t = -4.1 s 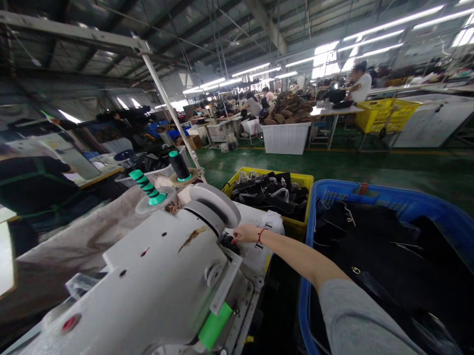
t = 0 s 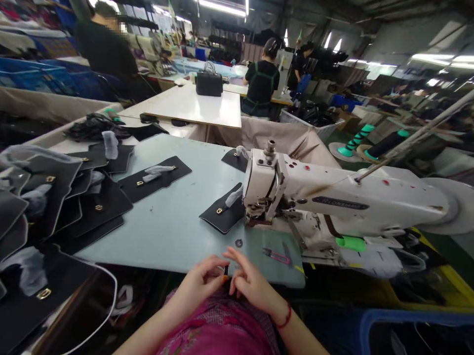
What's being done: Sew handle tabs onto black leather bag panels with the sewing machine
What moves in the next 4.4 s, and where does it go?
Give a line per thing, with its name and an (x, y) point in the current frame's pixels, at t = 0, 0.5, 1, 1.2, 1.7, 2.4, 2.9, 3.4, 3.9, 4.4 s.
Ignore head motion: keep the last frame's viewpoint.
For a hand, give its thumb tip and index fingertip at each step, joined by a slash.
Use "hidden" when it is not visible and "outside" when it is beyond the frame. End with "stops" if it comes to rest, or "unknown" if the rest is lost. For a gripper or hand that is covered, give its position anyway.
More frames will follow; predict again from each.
metal bobbin with black thread: (225, 270) (212, 248) (231, 256) (237, 255) (234, 261) (231, 271) (238, 268) (238, 242) (238, 252) (238, 247)
round metal bobbin case: (238, 243) (238, 243) (238, 243) (238, 243) (238, 243) (238, 243) (238, 243) (239, 248) (239, 255) (239, 249)
left hand: (225, 275)/(231, 265) (211, 252)/(215, 243) (229, 260)/(231, 252) (235, 261)/(238, 254) (232, 260)/(234, 255) (231, 266)/(234, 269) (233, 264)/(239, 265) (222, 267)/(225, 265) (239, 250)/(238, 249) (241, 247)/(241, 244)
right hand: (236, 282)/(229, 249) (218, 255)/(217, 263) (238, 247)/(235, 252) (241, 253)/(238, 258) (240, 266)/(237, 271) (242, 269)/(229, 264) (237, 268)/(238, 263) (238, 247)/(238, 238) (237, 257)/(238, 248) (251, 250)/(249, 253)

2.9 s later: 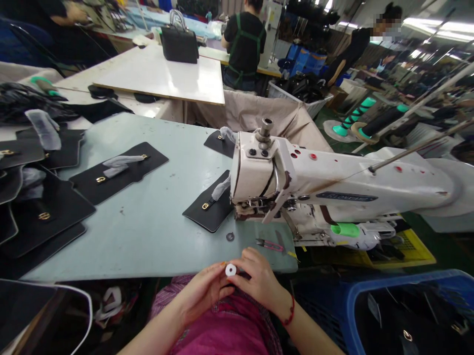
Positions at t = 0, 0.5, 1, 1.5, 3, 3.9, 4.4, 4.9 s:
metal bobbin with black thread: (230, 270) (230, 236) (229, 250) (229, 250) (236, 283) (231, 294) (235, 294) (235, 299)
round metal bobbin case: (230, 237) (231, 244) (231, 252) (230, 250) (237, 281) (233, 291) (236, 291) (236, 295)
left hand: (225, 265)/(231, 265) (214, 266)/(217, 262) (230, 250)/(230, 247) (233, 251)/(233, 245) (237, 284)/(242, 281) (234, 297)/(240, 292) (239, 294)/(247, 297) (239, 297)/(245, 303)
right hand: (230, 270)/(230, 264) (229, 242)/(230, 232) (229, 255)/(229, 245) (244, 254)/(242, 256) (253, 260)/(252, 267) (240, 262)/(241, 270) (242, 260)/(243, 269) (252, 254)/(250, 266)

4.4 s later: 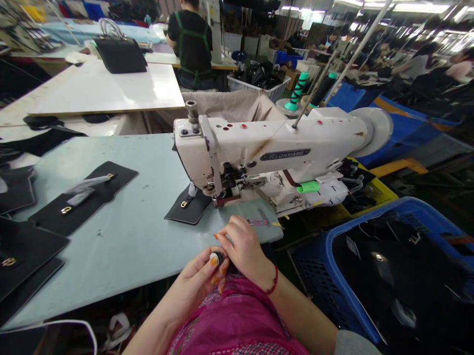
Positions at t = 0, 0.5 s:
right hand: (219, 233)/(221, 240) (227, 226)/(228, 236)

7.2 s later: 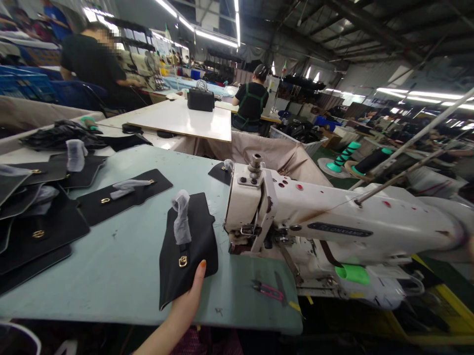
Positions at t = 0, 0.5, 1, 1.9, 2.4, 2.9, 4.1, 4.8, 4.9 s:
pink thread snips: (269, 291) (269, 291) (269, 291) (251, 261) (227, 260) (233, 281) (245, 286) stops
black leather bag panel with wrapped handle and gold buckle: (187, 247) (188, 250) (158, 256) (159, 268) (163, 267) (163, 266) (194, 271) (197, 259) (196, 254)
left hand: (204, 263)/(186, 247) (202, 265)/(184, 251) (173, 271)/(157, 259) (172, 284)/(159, 267) (179, 290)/(166, 269) (176, 287)/(162, 270) (188, 313)/(186, 299) (202, 274)/(206, 271) (201, 270)/(203, 263)

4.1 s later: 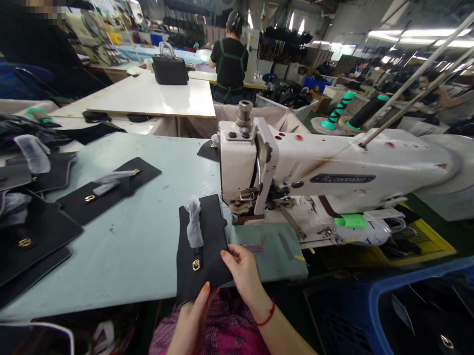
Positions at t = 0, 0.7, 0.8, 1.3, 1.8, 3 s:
black leather bag panel with wrapped handle and gold buckle: (203, 247) (203, 236) (200, 231) (211, 220) (215, 219) (219, 228)
left hand: (204, 282)/(201, 272) (211, 248)/(215, 245) (209, 245)/(210, 238) (218, 230)/(216, 225) (227, 220)/(228, 219) (226, 221)/(226, 217)
right hand: (222, 252)/(218, 253) (225, 251)/(222, 238) (226, 251)/(227, 231) (228, 240)/(222, 227) (226, 241)/(220, 228) (232, 220)/(235, 236)

